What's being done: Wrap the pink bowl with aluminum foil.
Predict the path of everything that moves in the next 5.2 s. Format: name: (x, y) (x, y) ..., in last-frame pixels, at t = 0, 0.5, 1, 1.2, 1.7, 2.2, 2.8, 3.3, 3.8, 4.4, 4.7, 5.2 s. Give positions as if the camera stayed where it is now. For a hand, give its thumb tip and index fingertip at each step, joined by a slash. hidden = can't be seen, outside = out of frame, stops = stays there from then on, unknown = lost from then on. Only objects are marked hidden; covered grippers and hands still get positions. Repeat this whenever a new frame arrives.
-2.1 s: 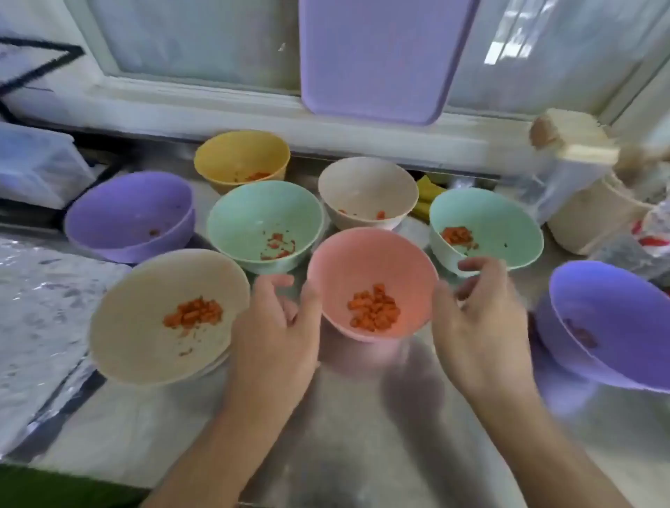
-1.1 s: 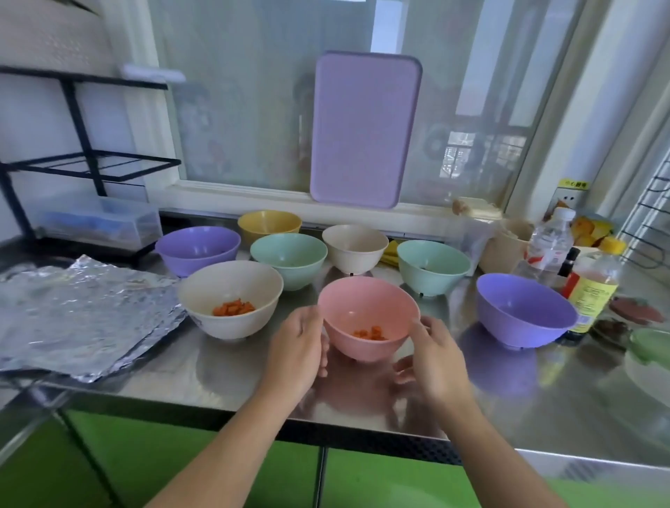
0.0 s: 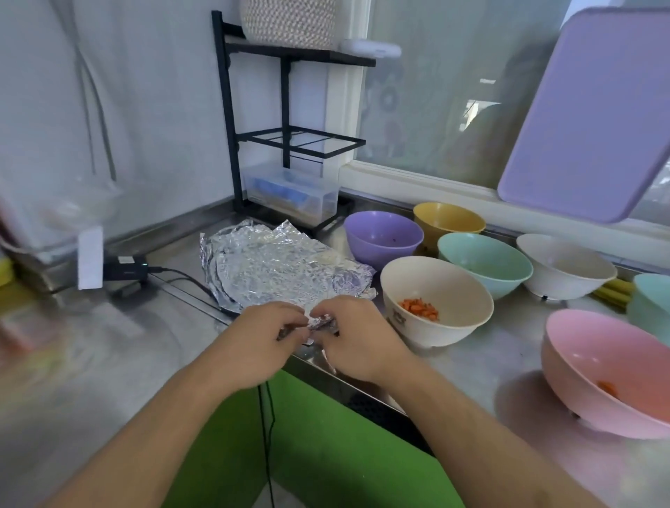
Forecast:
aluminum foil sheet: (285, 272) (291, 258) (340, 228) (426, 236) (597, 342) (587, 365) (597, 381) (579, 372) (578, 378) (592, 382) (599, 383) (590, 380)
left hand: (308, 327)/(313, 331) (284, 287)/(286, 299) (362, 266)/(367, 240) (468, 265)/(461, 229) (646, 336)/(619, 335) (649, 348)/(615, 315) outside/(631, 317) (653, 357)/(652, 319) (642, 342)/(614, 303) outside/(622, 320) outside/(630, 321) outside/(627, 318)
right hand: (317, 328)/(309, 313) (322, 263)/(316, 277) (388, 262)/(375, 241) (502, 280)/(484, 256) outside outside outside (669, 344)/(637, 337) (655, 356)/(626, 364) outside/(646, 369) outside/(640, 326) (668, 366)/(624, 342)

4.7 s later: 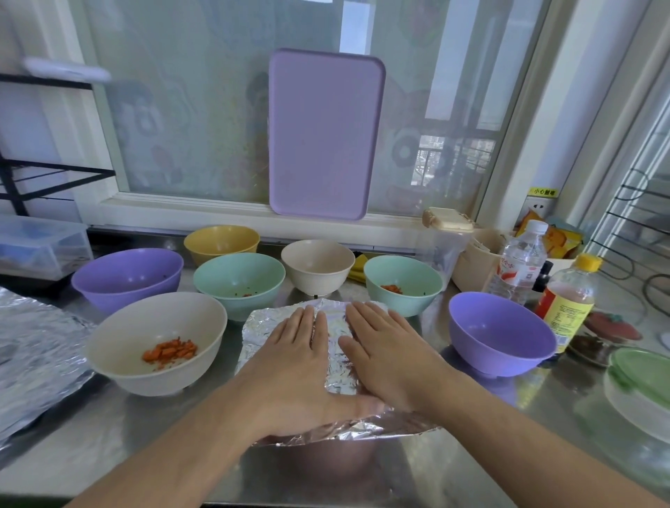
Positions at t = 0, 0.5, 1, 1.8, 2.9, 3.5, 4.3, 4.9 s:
left hand: (375, 405)/(326, 309) (368, 374)/(325, 308) (352, 325)/(341, 304) (347, 346)/(327, 304) (352, 329)/(340, 304) (369, 399)/(321, 303) (366, 423)/(321, 301) (366, 373)/(321, 300)
right hand: (342, 334)/(342, 309) (343, 342)/(341, 325) (351, 332)/(341, 316) (329, 361)/(333, 308) (359, 342)/(357, 308) (340, 332)/(350, 310) (338, 343)/(346, 297) (356, 324)/(356, 312)

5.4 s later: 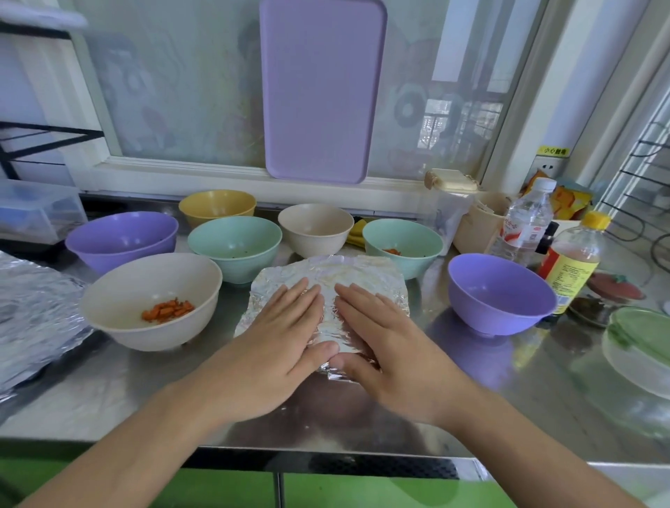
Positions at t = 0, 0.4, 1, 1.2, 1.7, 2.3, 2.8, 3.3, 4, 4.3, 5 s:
aluminum foil sheet: (329, 309) (329, 307) (330, 309) (330, 310) (330, 306) (338, 308) (337, 306) (338, 305) (340, 300) (339, 299) (336, 290)
left hand: (338, 347)/(329, 286) (332, 361)/(325, 285) (334, 365)/(324, 282) (337, 356)/(328, 279) (326, 351)/(324, 289) (340, 350)/(335, 282) (333, 332)/(331, 273) (345, 351)/(338, 282) (338, 340)/(339, 283) (321, 331)/(333, 279) (342, 333)/(344, 283)
right hand: (332, 354)/(338, 298) (345, 354)/(343, 289) (342, 361)/(345, 290) (337, 354)/(346, 289) (349, 354)/(342, 295) (354, 339)/(350, 280) (348, 323)/(358, 275) (348, 354)/(352, 284) (351, 342)/(348, 286) (360, 338)/(349, 286) (356, 296)/(347, 254)

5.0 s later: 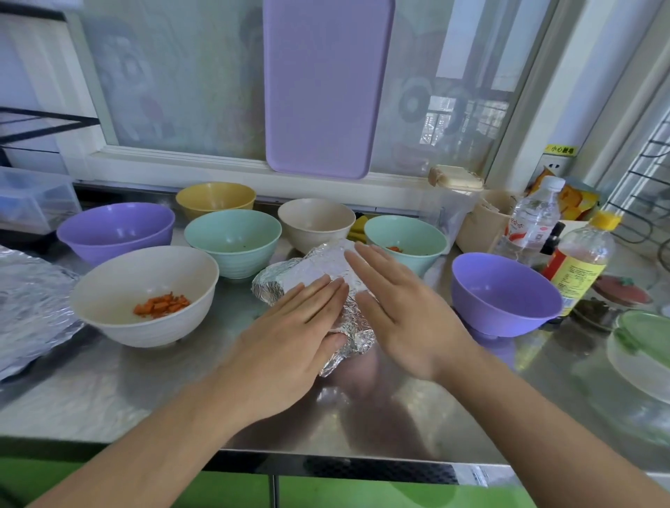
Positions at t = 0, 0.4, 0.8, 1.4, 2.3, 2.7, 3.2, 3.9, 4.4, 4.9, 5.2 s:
aluminum foil sheet: (337, 288) (343, 291) (348, 289) (349, 289) (346, 288) (347, 286) (347, 290) (345, 310) stops
left hand: (343, 333)/(345, 280) (328, 316)/(340, 270) (341, 323)/(333, 268) (340, 322)/(336, 264) (346, 326)/(332, 255) (347, 316)/(331, 255) (353, 310)/(332, 250) (350, 351)/(316, 267) (347, 356)/(314, 268) (350, 354)/(318, 270) (347, 347)/(317, 269)
right hand: (359, 294)/(350, 250) (350, 290)/(363, 282) (342, 314)/(376, 257) (341, 326)/(378, 254) (350, 319)/(381, 251) (351, 316)/(370, 250) (365, 269)/(374, 238) (348, 319)/(372, 259) (346, 360)/(373, 261) (350, 346)/(371, 261) (347, 355)/(371, 262)

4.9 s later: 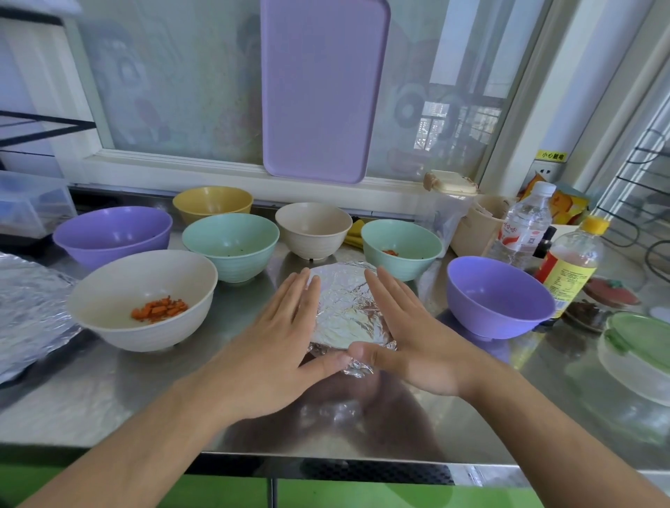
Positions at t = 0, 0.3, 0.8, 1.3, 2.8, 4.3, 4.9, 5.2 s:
left hand: (349, 357)/(317, 273) (346, 349)/(316, 273) (336, 350)/(318, 277) (345, 352)/(319, 277) (370, 347)/(315, 264) (345, 342)/(317, 270) (326, 338)/(315, 270) (318, 334)/(310, 269)
right hand: (349, 348)/(369, 265) (346, 357)/(369, 266) (347, 349)/(369, 267) (359, 348)/(377, 269) (364, 289)/(365, 249) (355, 341)/(374, 267) (350, 345)/(378, 264) (366, 330)/(384, 267)

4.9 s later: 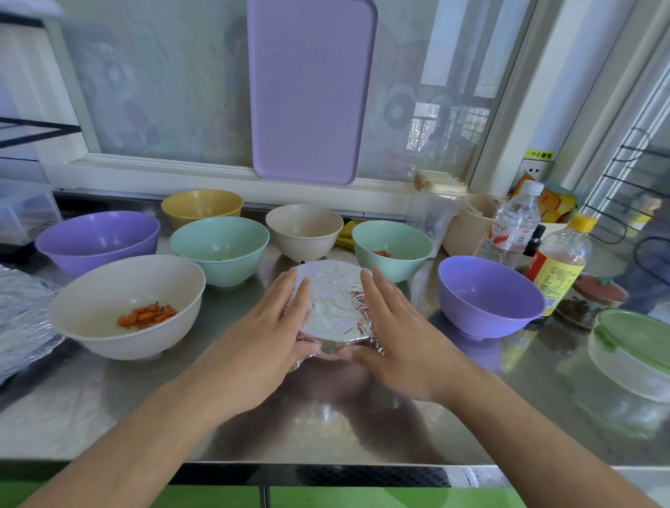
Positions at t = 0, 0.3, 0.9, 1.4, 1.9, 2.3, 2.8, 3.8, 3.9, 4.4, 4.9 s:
aluminum foil sheet: (333, 305) (334, 305) (335, 305) (347, 324) (337, 319) stops
left hand: (316, 342)/(305, 273) (308, 338)/(299, 272) (372, 331)/(296, 258) (354, 369)/(306, 254) (353, 368)/(310, 262) (348, 367)/(314, 267) (349, 347)/(316, 268) (344, 355)/(311, 271) (335, 351)/(307, 272) (355, 333)/(312, 270) (354, 337)/(309, 269)
right hand: (340, 348)/(368, 266) (356, 333)/(374, 269) (358, 302)/(369, 267) (358, 342)/(383, 265) (343, 366)/(374, 274) (347, 368)/(375, 273) (360, 338)/(375, 276) (362, 353)/(390, 280) (359, 355)/(385, 280) (369, 331)/(383, 281) (357, 319)/(373, 271)

